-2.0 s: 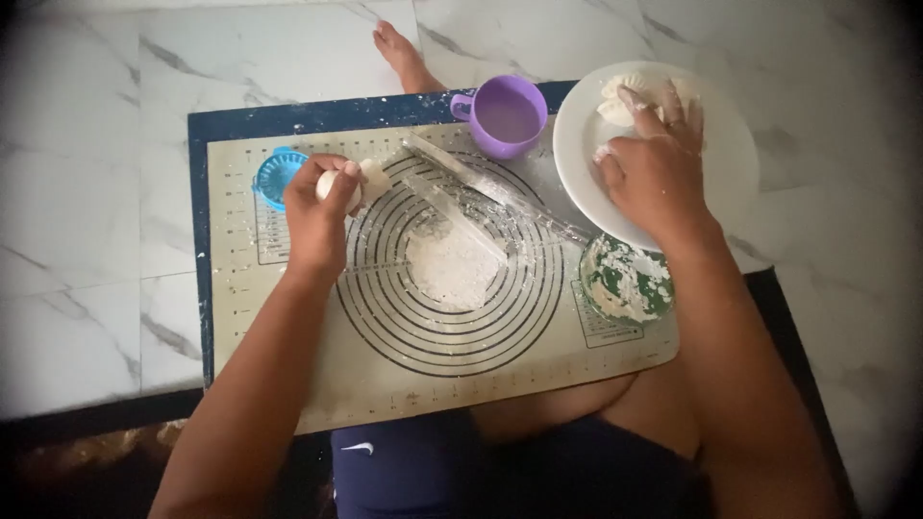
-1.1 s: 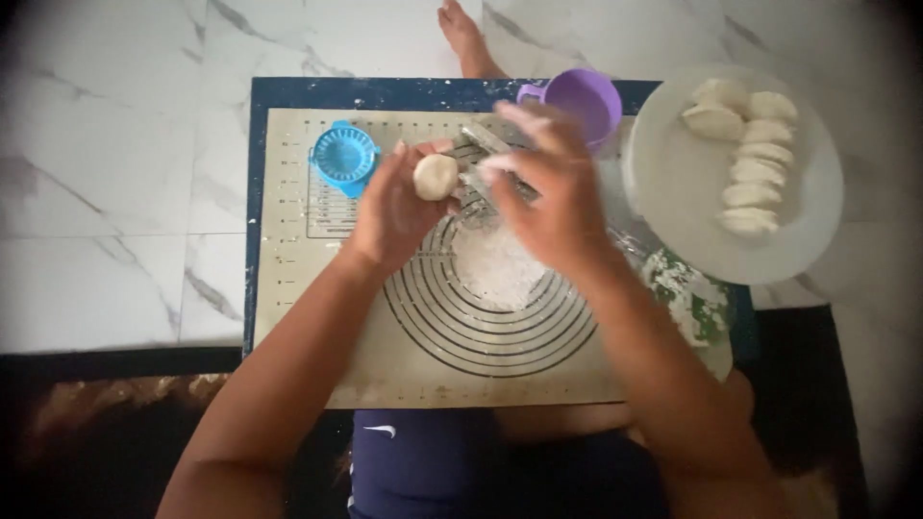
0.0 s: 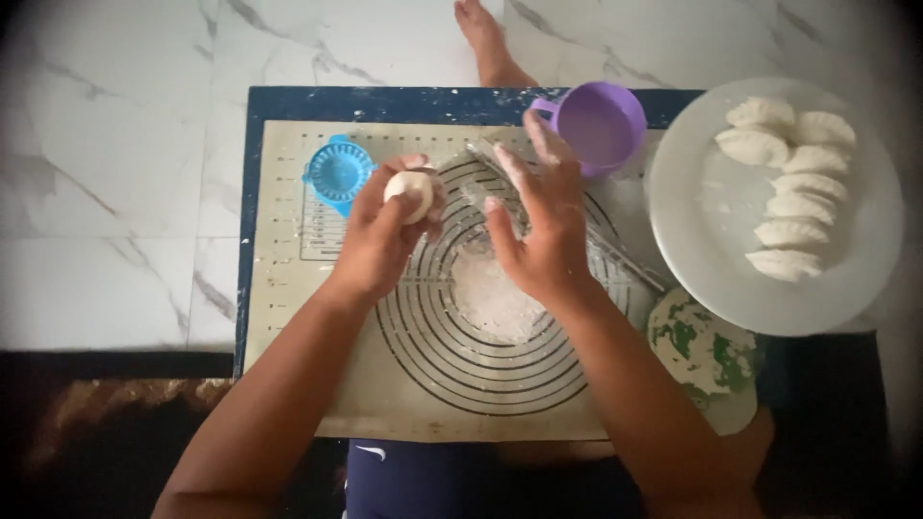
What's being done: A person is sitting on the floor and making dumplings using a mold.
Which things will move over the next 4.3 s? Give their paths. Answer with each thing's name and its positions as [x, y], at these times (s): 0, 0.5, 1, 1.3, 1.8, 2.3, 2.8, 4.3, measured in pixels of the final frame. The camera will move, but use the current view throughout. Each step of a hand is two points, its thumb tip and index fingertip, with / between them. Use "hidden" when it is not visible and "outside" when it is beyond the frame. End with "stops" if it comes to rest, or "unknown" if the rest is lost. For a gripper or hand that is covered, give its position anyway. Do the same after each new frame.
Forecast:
round white dough ball: [408, 195] [385, 182] [385, 186] [382, 183] [380, 181] [365, 199] [379, 223] [393, 175]
left hand: [415, 190]/[419, 161] [377, 178]/[383, 139] [392, 185]/[374, 144] [391, 187]/[372, 142] [372, 173]/[370, 138] [320, 151]/[360, 174] [360, 164]/[367, 218] [395, 176]/[398, 131]
right hand: [489, 198]/[492, 149] [482, 196]/[482, 142] [484, 196]/[479, 147] [484, 199]/[472, 156] [477, 205]/[467, 168] [477, 204]/[466, 178] [473, 207]/[466, 192] [470, 207]/[469, 200]

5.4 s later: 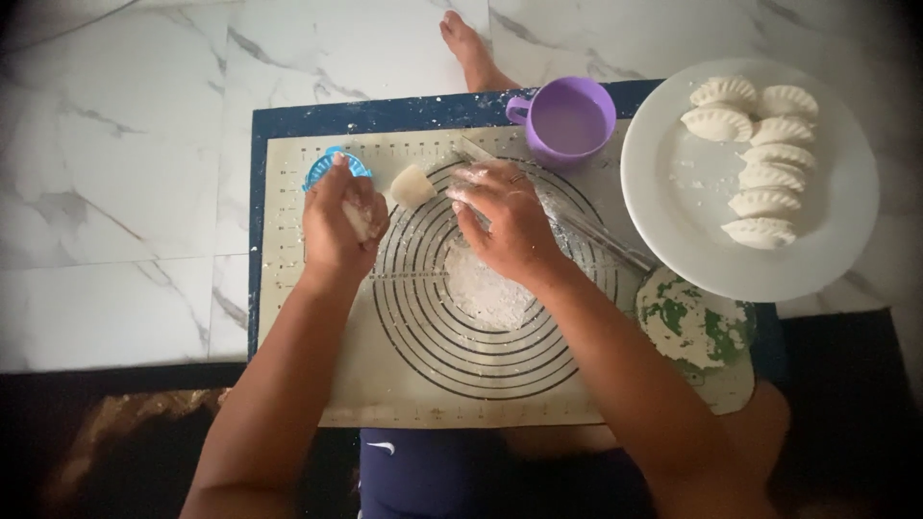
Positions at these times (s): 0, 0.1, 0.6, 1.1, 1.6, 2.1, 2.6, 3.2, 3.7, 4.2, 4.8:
round white dough ball: [356, 215] [356, 215] [363, 172] [360, 195] [362, 221] [370, 179] [356, 197] [352, 204] [355, 188] [365, 209] [375, 180]
left hand: [335, 157]/[354, 207] [335, 160]/[352, 207] [322, 152]/[355, 147] [354, 169]/[360, 148] [333, 158]/[350, 209] [358, 164]/[370, 147] [338, 164]/[354, 167] [324, 160]/[344, 189] [340, 158]/[356, 155] [347, 155]/[361, 197] [353, 156]/[385, 145]

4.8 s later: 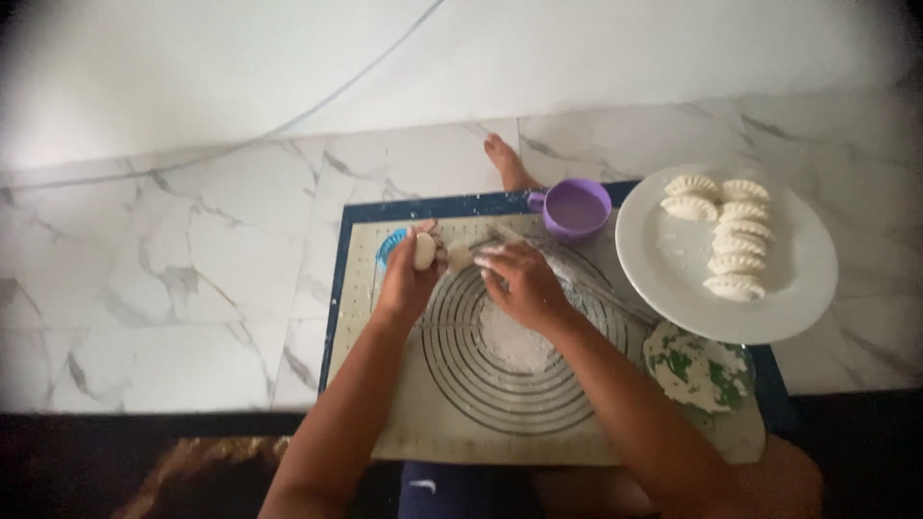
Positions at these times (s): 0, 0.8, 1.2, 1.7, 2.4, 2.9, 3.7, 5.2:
round white dough ball: [424, 251] [425, 277] [429, 247] [409, 263] [417, 243] [395, 260] [394, 264] [463, 259]
left hand: [410, 233]/[433, 226] [422, 236]/[429, 269] [436, 246]/[419, 221] [401, 234]/[408, 241] [397, 231]/[416, 225] [362, 231]/[392, 241] [360, 230]/[391, 251] [465, 272]/[454, 226]
right hand: [481, 270]/[478, 261] [478, 273]/[474, 263] [473, 279]/[472, 269] [472, 280]/[474, 273] [475, 280]/[471, 277] [474, 275]/[470, 269] [474, 275]/[468, 269] [467, 286]/[466, 237]

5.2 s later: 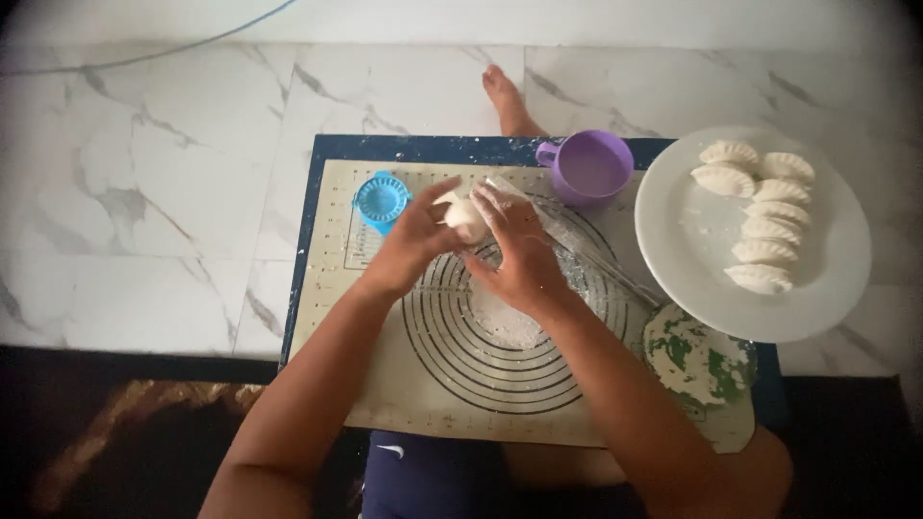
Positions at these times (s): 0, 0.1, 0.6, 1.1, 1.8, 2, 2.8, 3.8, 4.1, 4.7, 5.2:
round white dough ball: [464, 219] [474, 229] [528, 210] [537, 245] [524, 219] [524, 222] [519, 229] [524, 248] [526, 239] [516, 243] [526, 252]
left hand: [467, 236]/[455, 178] [475, 240]/[471, 186] [392, 174]/[420, 168] [374, 174]/[404, 170] [375, 174]/[401, 175] [374, 175]/[400, 177] stops
right hand: [465, 250]/[472, 195] [463, 247]/[462, 206] [541, 191]/[522, 189] [531, 200]/[540, 234] [525, 186]/[516, 191] [512, 200]/[517, 200] [521, 187]/[507, 201] [532, 192]/[523, 230] [535, 188]/[524, 226] [500, 224]/[496, 196] [525, 202]/[518, 242]

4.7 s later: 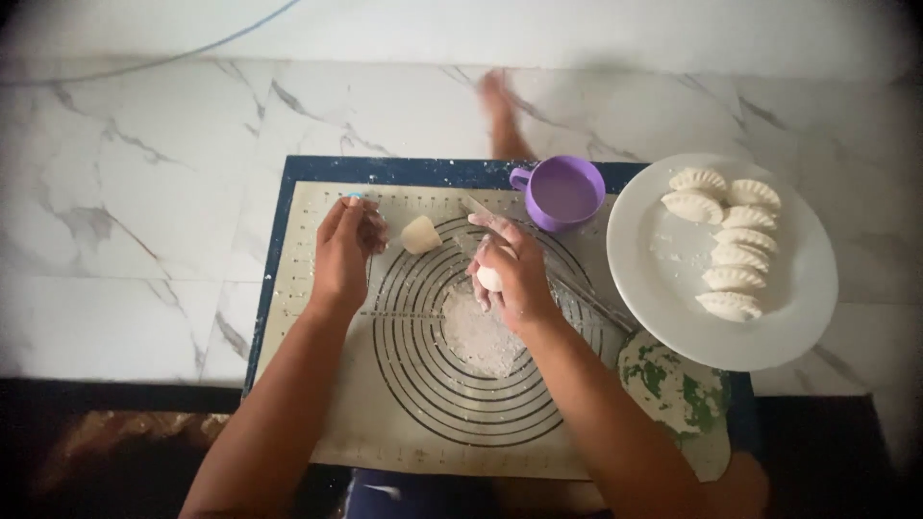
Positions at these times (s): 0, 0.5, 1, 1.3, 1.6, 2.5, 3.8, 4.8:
round white dough ball: [495, 270] [504, 280] [484, 240] [504, 256] [520, 269] [493, 289] [520, 272] [367, 228]
left hand: [354, 201]/[374, 210] [353, 201]/[375, 209] [358, 202]/[377, 211] [361, 202]/[381, 212] [368, 205]/[383, 211] [372, 212]/[387, 211] [396, 219]/[406, 218] [382, 221]/[387, 196]
right hand: [478, 251]/[475, 221] [504, 229]/[496, 270] [485, 226]/[480, 216] [499, 236]/[498, 223] [532, 217]/[520, 258] [496, 217]/[482, 230] [520, 221]/[520, 255] [494, 223]/[483, 213]

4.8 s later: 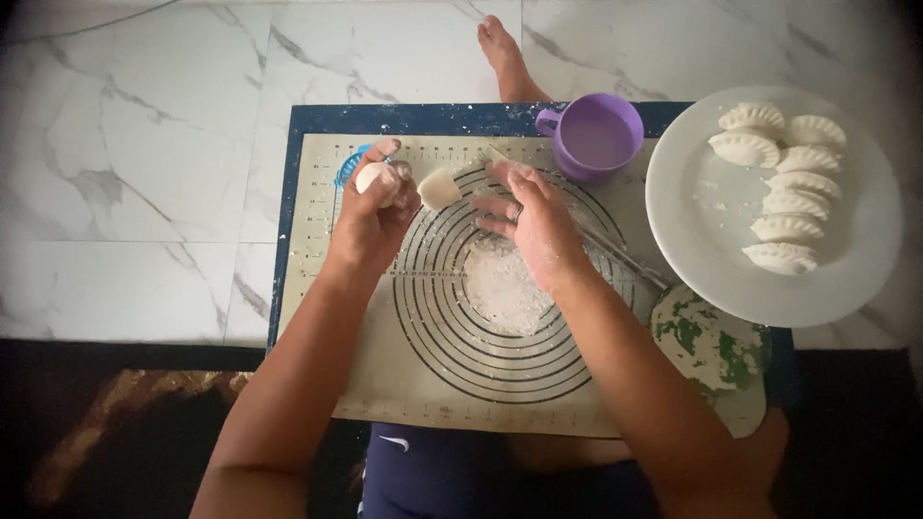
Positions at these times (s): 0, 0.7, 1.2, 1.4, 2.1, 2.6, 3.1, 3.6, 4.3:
round white dough ball: [376, 182] [385, 175] [386, 181] [396, 186] [392, 190] [378, 191] [400, 175] [384, 203] [382, 187]
left hand: [392, 172]/[397, 146] [354, 152]/[384, 149] [374, 156]/[389, 142] [395, 165]/[404, 144] [380, 161]/[404, 172] [347, 153]/[371, 170] [381, 155]/[403, 145] [341, 151]/[363, 194] [375, 162]/[385, 151]
right hand: [514, 173]/[501, 162] [488, 191]/[472, 190] [483, 193]/[468, 197] stops

